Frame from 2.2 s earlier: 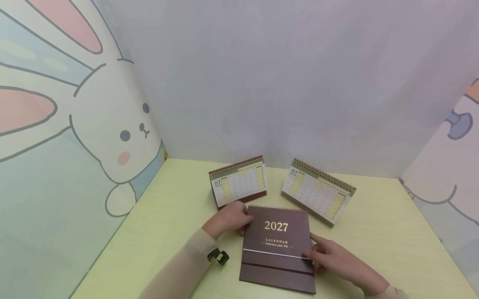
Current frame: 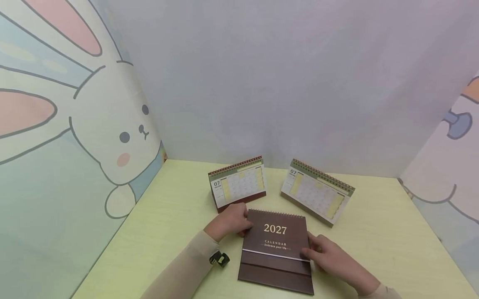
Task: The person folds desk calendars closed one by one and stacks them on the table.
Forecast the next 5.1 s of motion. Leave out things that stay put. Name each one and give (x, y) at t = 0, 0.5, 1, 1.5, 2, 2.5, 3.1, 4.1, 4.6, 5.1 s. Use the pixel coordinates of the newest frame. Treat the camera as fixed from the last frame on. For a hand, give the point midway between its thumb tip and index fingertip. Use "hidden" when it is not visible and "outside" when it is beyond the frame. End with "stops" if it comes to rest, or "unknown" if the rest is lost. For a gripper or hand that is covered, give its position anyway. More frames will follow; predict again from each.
left hand: (249, 228) (248, 229) (251, 212) (267, 215) (272, 225) (277, 236) unknown
right hand: (304, 243) (304, 243) (309, 237) (311, 226) (302, 227) (292, 232) (289, 237) (282, 247) (281, 251) (281, 253)

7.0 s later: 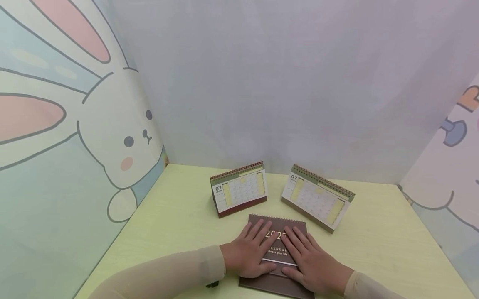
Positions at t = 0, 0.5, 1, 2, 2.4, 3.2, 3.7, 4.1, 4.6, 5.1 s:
brown 2027 desk calendar: (277, 256) (277, 256) (277, 256) (277, 257) (277, 255) (278, 250) (279, 246) (277, 245) (274, 244) (264, 245)
right hand: (282, 258) (282, 258) (281, 257) (306, 244) (304, 242) (312, 230) (308, 221) (308, 221) (305, 221) (295, 224)

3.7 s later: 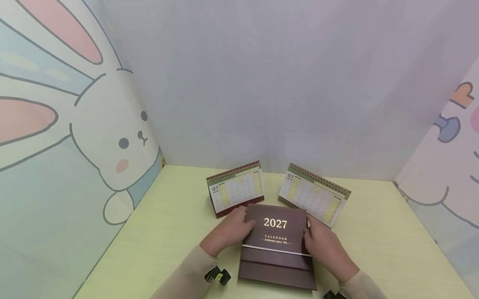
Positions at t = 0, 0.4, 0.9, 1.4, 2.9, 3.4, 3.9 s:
brown 2027 desk calendar: (277, 245) (275, 244) (272, 244) (262, 245) (235, 252) (229, 254) (224, 257)
left hand: (254, 220) (254, 217) (249, 213) (241, 215) (215, 221) (209, 226) (205, 230)
right hand: (305, 220) (305, 220) (302, 220) (293, 223) (264, 231) (257, 234) (251, 237)

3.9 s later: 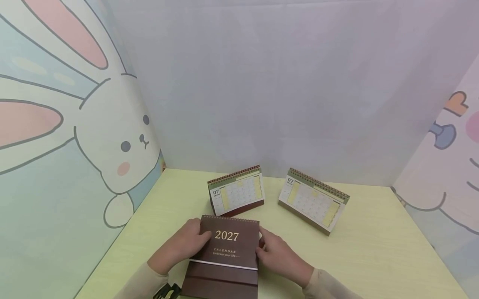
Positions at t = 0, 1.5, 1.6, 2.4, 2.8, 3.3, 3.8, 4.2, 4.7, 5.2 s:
brown 2027 desk calendar: (225, 260) (213, 266) stops
left hand: (206, 232) (196, 240) (195, 241) (192, 242) (192, 243) (192, 244) (192, 244) (191, 243) (222, 224) (250, 211)
right hand: (251, 240) (235, 254) (235, 254) (237, 252) (241, 253) (242, 251) (241, 251) (245, 250) (274, 245) (302, 237)

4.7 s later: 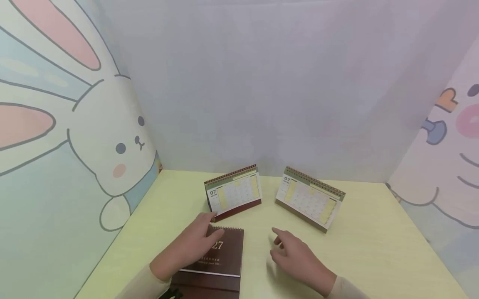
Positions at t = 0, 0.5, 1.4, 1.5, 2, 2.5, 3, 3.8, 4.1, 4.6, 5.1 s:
left hand: (220, 224) (248, 210) (273, 188) (274, 186) (280, 180) (283, 180) (284, 181) unknown
right hand: (272, 244) (300, 235) (336, 228) (338, 226) (342, 217) (339, 211) (336, 208) (346, 206) unknown

